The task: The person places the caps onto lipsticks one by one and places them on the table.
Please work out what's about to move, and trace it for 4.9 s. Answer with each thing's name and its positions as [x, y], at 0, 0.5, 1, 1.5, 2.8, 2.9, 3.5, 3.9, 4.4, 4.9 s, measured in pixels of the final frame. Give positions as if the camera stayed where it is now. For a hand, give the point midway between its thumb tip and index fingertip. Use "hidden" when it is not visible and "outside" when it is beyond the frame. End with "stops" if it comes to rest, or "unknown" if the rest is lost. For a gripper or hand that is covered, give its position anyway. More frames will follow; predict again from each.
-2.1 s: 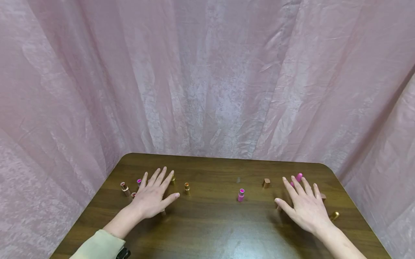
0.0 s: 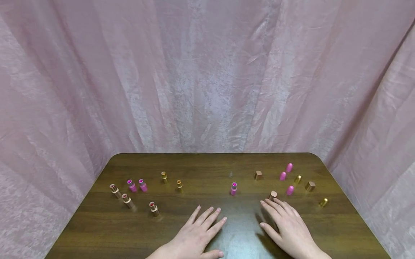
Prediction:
pink lipstick base: [233, 189] [233, 189] [233, 189] [233, 189] [233, 189] [233, 189] [234, 188] [233, 188] [224, 188] [205, 185]
pink lipstick cap: [290, 191] [290, 191] [290, 191] [291, 189] [291, 188] [291, 188] [292, 188] [293, 187] [294, 182] [286, 181]
left hand: [222, 234] [241, 239] [249, 231] [251, 223] [226, 193] [226, 191] [232, 191] [231, 190] [224, 189] [204, 187]
right hand: [258, 211] [285, 197] [290, 187] [288, 187] [284, 188] [283, 188] [285, 188] [285, 186] [286, 181] [278, 177]

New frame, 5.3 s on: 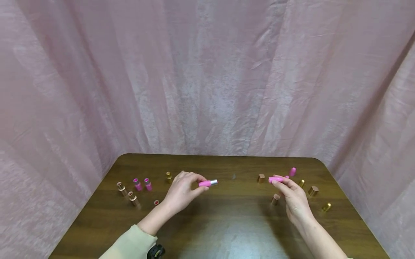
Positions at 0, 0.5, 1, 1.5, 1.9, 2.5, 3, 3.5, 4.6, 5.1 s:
pink lipstick base: [207, 183] [209, 182] [216, 181] [222, 183] [222, 182] [222, 183] [221, 184] [221, 185] [239, 187] [239, 186]
pink lipstick cap: [276, 180] [261, 181] [251, 182] [244, 181] [240, 182] [235, 183] [232, 184] [231, 182] [242, 182] [240, 181]
left hand: [205, 186] [207, 184] [215, 183] [219, 184] [220, 184] [221, 184] [221, 184] [222, 186] [237, 189] [237, 188]
right hand: [269, 177] [255, 179] [247, 180] [240, 180] [237, 180] [232, 181] [231, 182] [231, 180] [266, 183] [275, 191]

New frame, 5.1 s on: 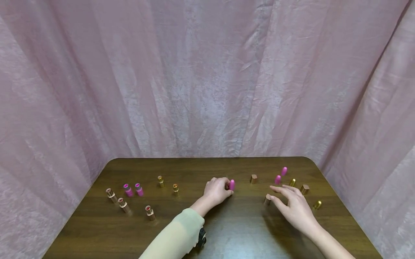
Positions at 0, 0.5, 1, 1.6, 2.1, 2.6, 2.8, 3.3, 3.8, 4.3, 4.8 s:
rose-gold square lipstick cap: [267, 201] [267, 201] [267, 201] [267, 201] [267, 201] [267, 201] [267, 201] [267, 199] [267, 199] [267, 192] [269, 192]
left hand: [229, 189] [230, 186] [228, 183] [224, 174] [216, 182] [209, 213] [203, 221] [198, 224] [196, 224] [182, 214] [146, 204]
right hand: [267, 191] [270, 192] [270, 198] [273, 196] [273, 196] [269, 198] [266, 199] [263, 199] [264, 198] [265, 190] [265, 190]

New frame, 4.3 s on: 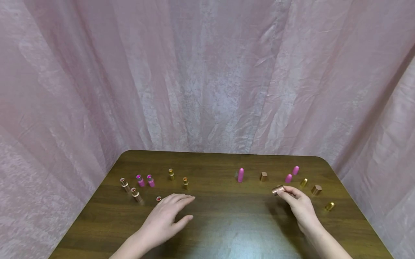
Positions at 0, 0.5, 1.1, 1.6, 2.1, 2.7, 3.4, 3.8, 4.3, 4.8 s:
rose-gold square lipstick cap: [278, 190] [280, 190] [282, 191] [281, 192] [281, 192] [279, 191] [276, 191] [269, 192] [261, 191] [251, 192]
rose-gold lipstick base: [159, 199] [159, 199] [159, 199] [160, 203] [161, 203] [180, 196] [204, 191] [215, 190] [225, 190] [232, 192]
left hand: [192, 207] [158, 195] [158, 204] [161, 206] [161, 206] [176, 200] [201, 194] [211, 192] [220, 192] [227, 194]
right hand: [275, 189] [275, 187] [277, 189] [277, 190] [276, 191] [276, 190] [273, 190] [266, 190] [258, 190] [249, 191]

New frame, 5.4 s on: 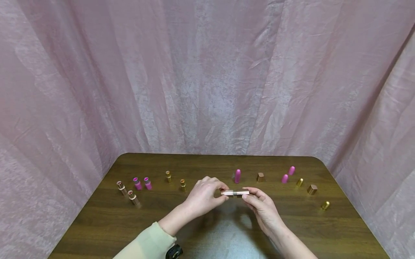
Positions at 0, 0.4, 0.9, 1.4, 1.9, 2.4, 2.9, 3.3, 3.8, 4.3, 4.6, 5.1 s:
rose-gold square lipstick cap: [243, 194] [240, 194] [238, 197] [235, 197] [228, 183] [228, 176] [228, 172] stops
rose-gold lipstick base: [228, 193] [228, 194] [229, 200] [230, 200] [226, 188] [228, 181] stops
left hand: [226, 195] [227, 196] [227, 202] [228, 200] [225, 189] [226, 183] [227, 178] [225, 173] [218, 172] [214, 194] [205, 208] [193, 214]
right hand: [241, 192] [238, 193] [236, 195] [236, 195] [247, 197] [256, 200] [260, 202] [263, 198] [270, 185] [268, 177] [263, 175] [257, 176]

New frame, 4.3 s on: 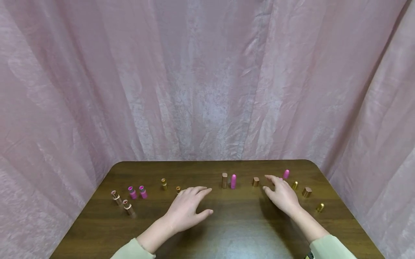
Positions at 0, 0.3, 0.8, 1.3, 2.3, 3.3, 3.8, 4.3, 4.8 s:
rose-gold square lipstick cap: [255, 181] [255, 181] [255, 180] [255, 180] [258, 184] [267, 196] stops
left hand: [210, 199] [201, 214] [189, 220] [183, 222] [157, 209] [117, 205] [126, 206] [129, 207] [133, 208]
right hand: [262, 180] [258, 179] [253, 180] [252, 182] [256, 182] [266, 195] stops

